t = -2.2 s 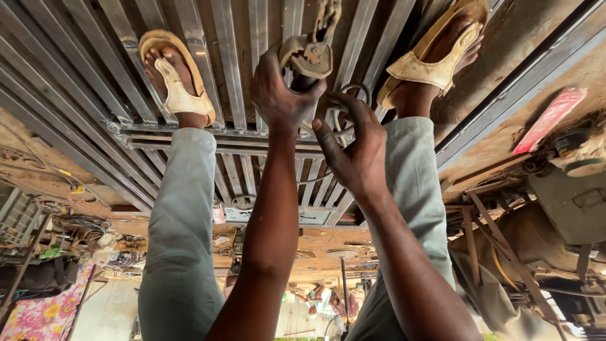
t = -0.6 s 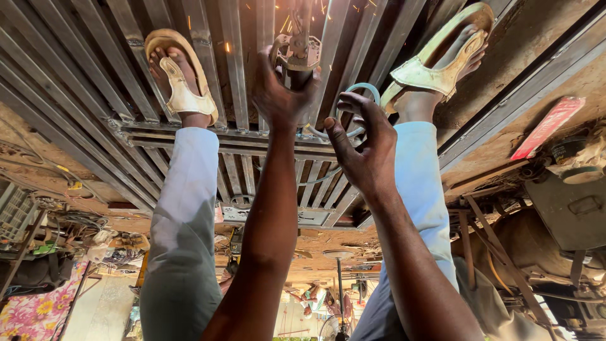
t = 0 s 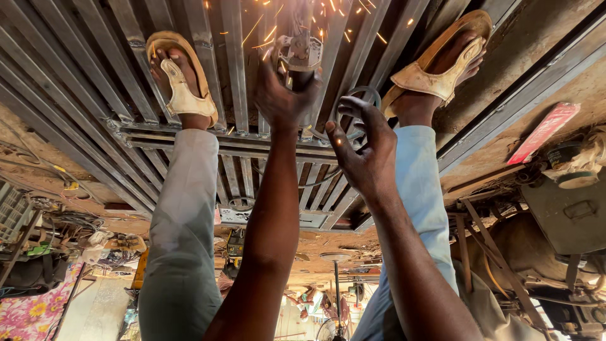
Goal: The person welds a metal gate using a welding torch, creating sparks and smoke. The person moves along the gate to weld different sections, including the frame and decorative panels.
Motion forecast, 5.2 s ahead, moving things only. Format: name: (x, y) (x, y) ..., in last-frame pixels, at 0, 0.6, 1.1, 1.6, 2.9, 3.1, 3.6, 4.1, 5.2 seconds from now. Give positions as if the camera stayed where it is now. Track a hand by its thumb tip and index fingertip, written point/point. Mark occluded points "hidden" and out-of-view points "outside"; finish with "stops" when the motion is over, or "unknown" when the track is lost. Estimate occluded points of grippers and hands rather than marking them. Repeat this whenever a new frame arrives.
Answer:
welding electrode holder with cable: (302, 54) (301, 50) (294, 54) (298, 51) (299, 46) (300, 46) (299, 44) (316, 54) (324, 47)
left hand: (316, 69)/(275, 48) (317, 66)/(276, 48) (313, 70)/(269, 47) (319, 65)/(271, 47) (317, 66)/(272, 46) (317, 63)/(276, 49) (317, 57)/(275, 40) (332, 68)/(294, 41) (335, 63)/(300, 37)
right hand: (330, 125)/(345, 100) (330, 122)/(346, 97) (328, 123)/(344, 98) (330, 122)/(345, 97) (330, 120)/(347, 95) (333, 119)/(347, 94) (333, 121)/(348, 96) (329, 118)/(345, 91) (315, 114)/(333, 88)

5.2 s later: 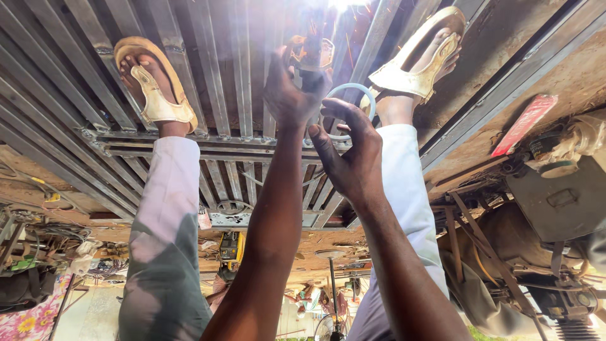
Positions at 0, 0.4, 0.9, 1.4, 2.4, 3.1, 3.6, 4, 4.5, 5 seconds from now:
welding electrode holder with cable: (314, 54) (313, 53) (315, 48) (315, 48) (312, 44) (316, 44) (315, 40) (303, 68) (418, 84) (402, 146)
left hand: (326, 71)/(289, 44) (328, 66)/(288, 45) (329, 68)/(286, 42) (333, 64)/(290, 44) (326, 64)/(289, 40) (327, 63)/(292, 55) (328, 62)/(289, 38) (326, 85)/(284, 68) (453, 95)/(390, 82) (443, 136)/(387, 133)
right hand: (312, 129)/(328, 100) (316, 129)/(329, 102) (317, 128)/(333, 101) (319, 128)/(335, 101) (322, 126)/(336, 98) (321, 129)/(335, 102) (314, 130)/(324, 105) (323, 99)/(346, 68) (542, 125)/(559, 96) outside/(591, 252)

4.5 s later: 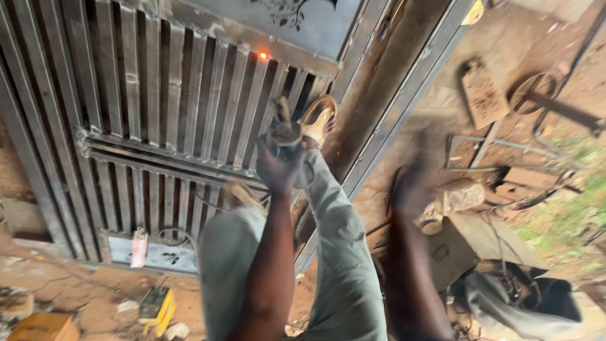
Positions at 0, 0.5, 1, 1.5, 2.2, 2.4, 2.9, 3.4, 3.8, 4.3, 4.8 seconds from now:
welding electrode holder with cable: (285, 134) (277, 172) (276, 273) (310, 261) (313, 252) (315, 240) (408, 146) (451, 102) (446, 85) (418, 92) (347, 95)
left hand: (305, 142)/(270, 133) (300, 166)/(269, 164) (279, 256)/(269, 278) (309, 246)/(306, 271) (318, 242)/(305, 260) (325, 233)/(304, 245) (420, 159)/(381, 153) (463, 131)/(422, 115) (468, 133)/(424, 115) (447, 138)/(396, 120) (372, 99)/(353, 98)
right hand: (365, 167)/(374, 152) (384, 266)/(367, 225) (425, 225)/(401, 207) outside (436, 135)/(431, 101) (497, 141)/(505, 119) (421, 157)/(402, 142) (443, 123)/(434, 108) (431, 113)/(431, 93) (401, 118)/(408, 102) (346, 113)/(352, 85)

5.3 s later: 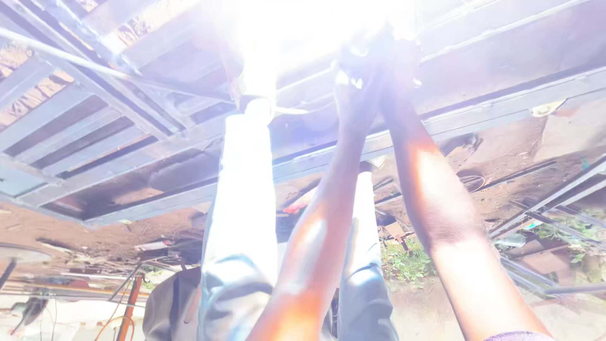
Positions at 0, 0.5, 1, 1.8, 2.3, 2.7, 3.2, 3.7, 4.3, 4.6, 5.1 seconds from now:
welding electrode holder with cable: (365, 33) (363, 22) (365, 21) (371, 22) (373, 22) (373, 22) (373, 22) (373, 26) (379, 41) stops
left hand: (385, 62)/(346, 43) (385, 60)/(353, 46) (387, 57)/(355, 41) (391, 56)/(360, 44) (393, 55)/(367, 41) (395, 56)/(363, 46) (394, 55)/(368, 44) (395, 60)/(379, 55) (398, 81)/(354, 67) (403, 82)/(359, 59) (401, 79)/(374, 55)
right hand: (338, 48)/(370, 17) (340, 47)/(373, 10) (342, 48)/(371, 7) (357, 37)/(380, 15) (355, 47)/(393, 10) (356, 44)/(388, 15) (365, 37)/(394, 13) (392, 35)/(403, 24) (352, 72)/(378, 40) (355, 63)/(383, 24) (360, 61)/(388, 29)

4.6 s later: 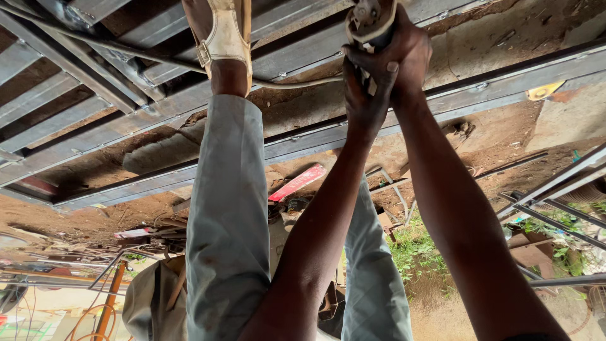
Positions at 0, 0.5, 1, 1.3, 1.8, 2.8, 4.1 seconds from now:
welding electrode holder with cable: (371, 23) (370, 23) (374, 23) (377, 20) (377, 20) (380, 18) (383, 17)
left hand: (395, 68)/(351, 45) (392, 64)/(366, 41) (395, 62)/(376, 45) (398, 60)/(379, 61) (399, 57)/(374, 41) (402, 57)/(370, 38) (405, 56)/(368, 38)
right hand: (346, 48)/(375, 8) (352, 46)/(380, 13) (362, 46)/(387, 27) (402, 24)/(406, 24) (357, 40)/(386, 19) (358, 44)/(386, 13) (375, 34)/(398, 27)

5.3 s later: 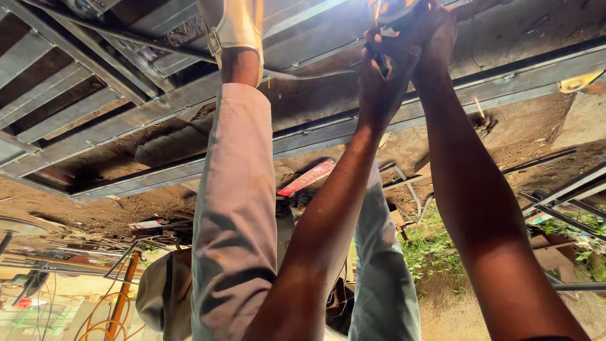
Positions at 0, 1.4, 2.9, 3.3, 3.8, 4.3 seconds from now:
welding electrode holder with cable: (395, 11) (387, 31) stops
left hand: (418, 47)/(391, 29) (405, 70)/(385, 51) (409, 68)/(392, 57) (410, 73)/(384, 56) (408, 71)/(381, 57) (409, 70)/(385, 61)
right hand: (405, 15)/(407, 18) (368, 57)/(389, 24) (372, 61)/(396, 24) (373, 56)/(395, 24) (371, 56)/(398, 17) (376, 45)/(399, 26)

